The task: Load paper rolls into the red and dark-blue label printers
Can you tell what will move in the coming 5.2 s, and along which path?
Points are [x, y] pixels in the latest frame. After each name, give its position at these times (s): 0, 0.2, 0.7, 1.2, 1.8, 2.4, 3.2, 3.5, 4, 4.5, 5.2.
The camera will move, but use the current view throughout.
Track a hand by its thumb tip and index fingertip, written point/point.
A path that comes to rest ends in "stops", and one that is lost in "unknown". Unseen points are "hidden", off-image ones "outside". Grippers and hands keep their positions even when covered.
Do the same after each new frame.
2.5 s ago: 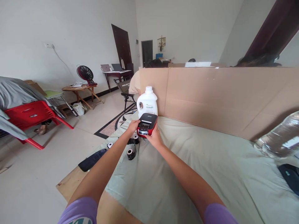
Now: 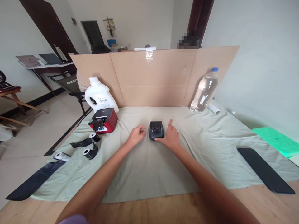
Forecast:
black paper roll with white core: [89, 152] [89, 152] [89, 152] [89, 152] [89, 152] [89, 152] [89, 152] [89, 152] [89, 151] [90, 149] [118, 137]
black paper roll with wide hollow core: hidden hidden hidden hidden [157, 125] [157, 125] [55, 164] [62, 167] stops
left hand: [146, 134]/[147, 131] [149, 130]/[150, 128] [150, 128]/[149, 130] [150, 128]/[152, 124] [154, 115]/[150, 122] [156, 127]/[157, 127] [61, 165]/[54, 171] [70, 164]/[49, 175] [94, 153]/[90, 150] [98, 147]/[93, 144] [123, 139]/[122, 132]
right hand: [154, 138]/[169, 120] [156, 141]/[163, 124] [155, 142]/[162, 125] [155, 141]/[162, 125] [155, 141]/[162, 125] [155, 141]/[162, 125] [156, 139]/[162, 125] [156, 139]/[162, 125] [156, 139]/[162, 125] [157, 138]/[161, 126] [155, 132]/[157, 122]

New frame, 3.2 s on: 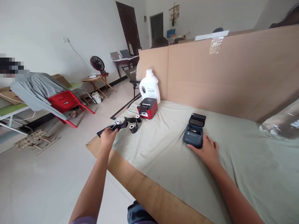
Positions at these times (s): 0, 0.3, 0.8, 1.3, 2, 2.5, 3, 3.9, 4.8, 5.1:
black paper roll with white core: [134, 128] [134, 128] [133, 128] [134, 127] [155, 127] [190, 130] [193, 133] [193, 136] [185, 149] [186, 149]
left hand: [118, 130]/[114, 131] [121, 131]/[111, 132] [135, 131]/[133, 127] [139, 128]/[136, 124] [159, 130]/[160, 124] [192, 134]/[194, 119] [194, 140]/[187, 130] [196, 144]/[195, 140] [185, 136]/[185, 132] [191, 128]/[189, 132]
right hand: [189, 144]/[201, 132] [189, 144]/[202, 133] [189, 144]/[201, 133] [190, 144]/[201, 133] [192, 138]/[198, 127] [196, 132]/[193, 129] [202, 133]/[199, 127] [202, 124]/[204, 118] [197, 130]/[201, 124] [200, 130]/[200, 126]

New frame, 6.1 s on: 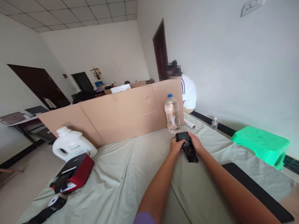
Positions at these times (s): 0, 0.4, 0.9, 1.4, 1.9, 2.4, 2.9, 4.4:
red and black label printer: [74, 174] [74, 174] [71, 172] [98, 164] [128, 164] [129, 164] [129, 164] [126, 165]
black paper roll with white core: [191, 154] [188, 158] [186, 155] [184, 152] stops
black paper roll with curled tail: [62, 182] [62, 182] [61, 180] [93, 171] [125, 172] [127, 173] [126, 174] [131, 163]
left hand: [185, 140]/[181, 138] [161, 146]/[162, 144] [48, 179]/[52, 176] [83, 171]/[80, 164] [116, 175]/[112, 165] [118, 177]/[116, 167] [118, 177]/[117, 170] [119, 177]/[117, 172]
right hand: [187, 132]/[184, 133] [175, 132]/[176, 128] [69, 186]/[80, 162] [94, 179]/[106, 152] [129, 178]/[137, 153] [129, 179]/[138, 154] [130, 178]/[135, 156] [131, 163]/[129, 163]

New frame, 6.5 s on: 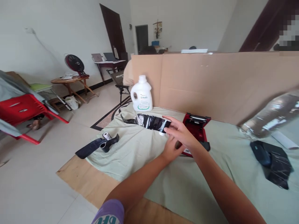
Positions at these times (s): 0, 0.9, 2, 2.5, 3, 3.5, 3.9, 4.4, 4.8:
red and black label printer: [194, 134] [201, 138] [199, 138] [197, 140] stops
black paper roll with white-streaked tail: [164, 126] [186, 135] [197, 139] [193, 142] [194, 143] [196, 144] [195, 146] stops
left hand: [186, 146]/[183, 137] [189, 142]/[183, 129] [192, 146]/[197, 146] [192, 146]/[193, 136] [191, 144]/[194, 137] [189, 142]/[193, 143] [186, 148]/[191, 144] stops
right hand: [164, 129]/[161, 117] [193, 136]/[188, 133] [212, 118]/[208, 119] [207, 138]/[206, 128] [207, 138]/[206, 129] [210, 135]/[206, 128] [208, 137]/[206, 128] stops

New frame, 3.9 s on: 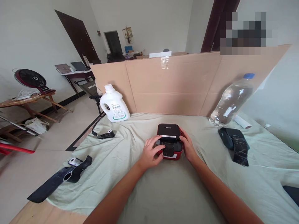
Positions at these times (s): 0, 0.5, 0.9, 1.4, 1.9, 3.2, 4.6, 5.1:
black paper roll with white-streaked tail: [169, 149] [168, 148] [168, 148] [169, 147] [168, 145] [168, 140] stops
black paper roll with curled tail: [110, 134] [110, 134] [110, 134] [110, 134] [110, 134] [110, 134] [106, 153] [88, 169]
left hand: [161, 153]/[165, 147] [162, 153]/[165, 146] [163, 154]/[165, 145] [162, 153]/[165, 143] [162, 153]/[164, 143] [157, 151]/[160, 142] [108, 144]/[103, 149] [93, 164]/[92, 163]

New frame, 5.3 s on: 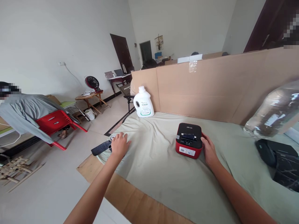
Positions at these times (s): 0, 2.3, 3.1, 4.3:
red and black label printer: [189, 141] [143, 121] stops
dark-blue label printer: [273, 154] [276, 153] [187, 135] [188, 139]
black paper roll with white core: [287, 173] [288, 178] [186, 148] [188, 149]
left hand: [131, 141]/[129, 137] [178, 157]/[180, 147] [178, 158]/[180, 149] [182, 134]/[183, 135]
right hand: [201, 137]/[200, 132] [271, 152]/outside [179, 136]/[191, 131] [195, 140]/[197, 135]

